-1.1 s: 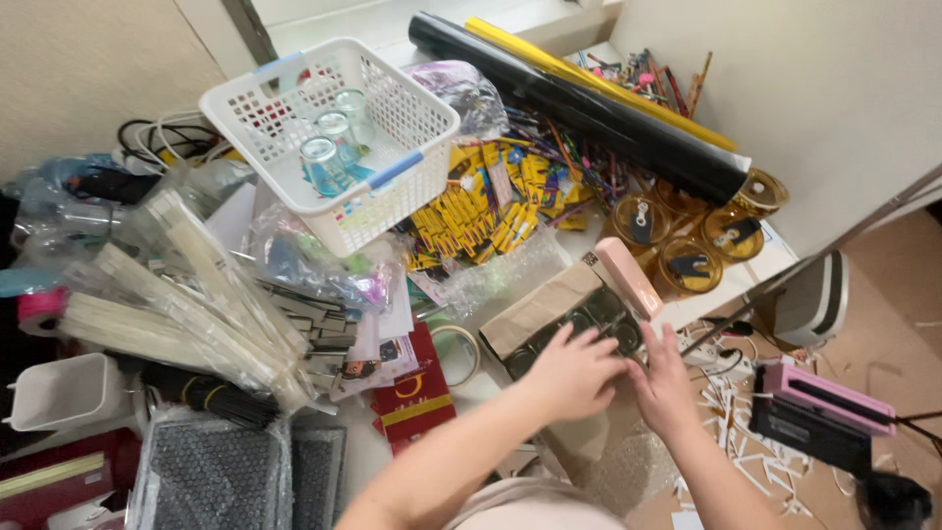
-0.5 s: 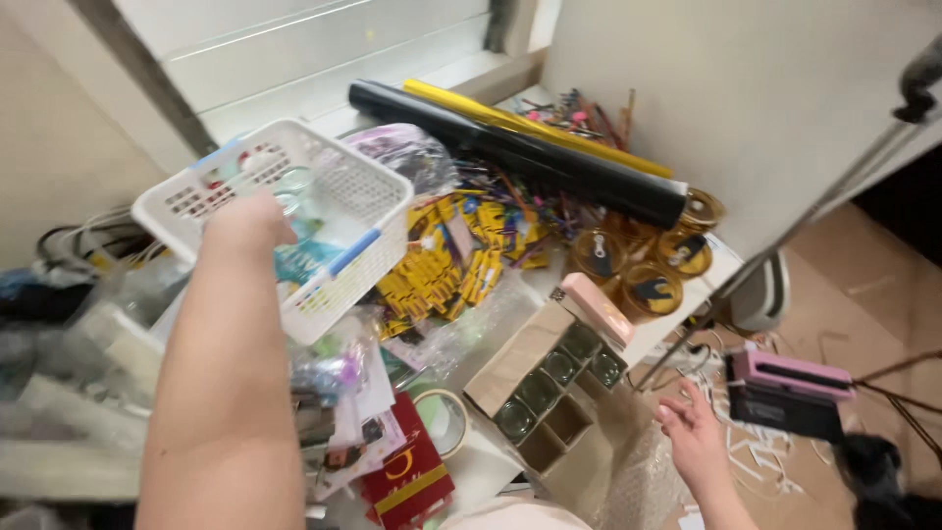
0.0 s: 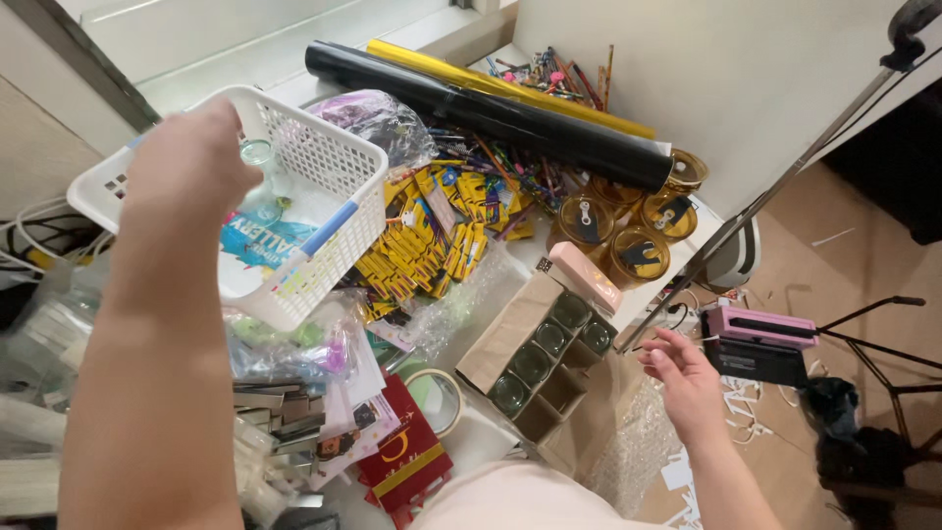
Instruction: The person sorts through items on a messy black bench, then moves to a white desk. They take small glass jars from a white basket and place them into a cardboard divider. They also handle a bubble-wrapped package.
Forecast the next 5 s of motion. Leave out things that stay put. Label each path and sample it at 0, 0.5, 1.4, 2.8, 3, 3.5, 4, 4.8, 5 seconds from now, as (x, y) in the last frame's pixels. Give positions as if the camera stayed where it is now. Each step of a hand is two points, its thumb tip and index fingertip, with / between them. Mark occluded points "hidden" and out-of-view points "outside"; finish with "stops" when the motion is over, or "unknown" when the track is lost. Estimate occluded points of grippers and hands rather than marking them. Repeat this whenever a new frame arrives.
small glass jar: hidden (633, 377) (580, 363) stops
small glass jar: (246, 200) (246, 200) (246, 200) (563, 328) (571, 384) (568, 391) stops
small glass jar: (263, 175) (263, 175) (263, 175) (263, 175) (263, 175) (263, 175) (263, 175) (292, 173) (302, 173)
left hand: (249, 186)/(228, 160) (615, 392)/(614, 374) (568, 412)/(559, 353) (545, 355)/(537, 312) (556, 415)/(564, 378) (565, 410)/(573, 401) (557, 404)/(569, 382) (270, 178)/(266, 153) (261, 190)/(260, 156)
right hand: (660, 363)/(654, 342) (662, 398)/(627, 367) (570, 396)/(595, 354) (631, 393)/(620, 361) (629, 393)/(619, 371) (606, 411)/(599, 398) (558, 441)/(580, 406) (616, 416)/(616, 400) (637, 426)/(636, 412)

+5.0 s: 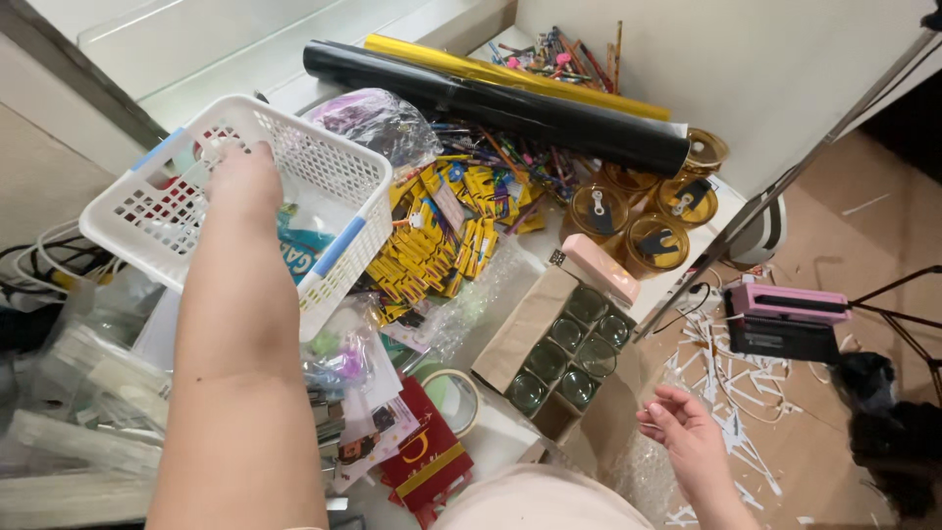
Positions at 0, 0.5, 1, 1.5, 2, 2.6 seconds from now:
small glass jar: (300, 178) (326, 179) (558, 413) (558, 415) (549, 409) (549, 409)
bubble wrap sheet: (642, 468) (642, 468) (642, 468) (642, 468) (695, 489) outside
left hand: (264, 194)/(260, 160) (373, 215)/(315, 167) (574, 458)/(550, 385) (568, 460)/(558, 384) (615, 423)/(629, 383) (615, 406)/(624, 371)
right hand: (656, 415)/(655, 400) (658, 402)/(652, 385) (573, 450)/(586, 394) (582, 441)/(595, 404) (684, 456)/(670, 455) (706, 467)/(695, 459)

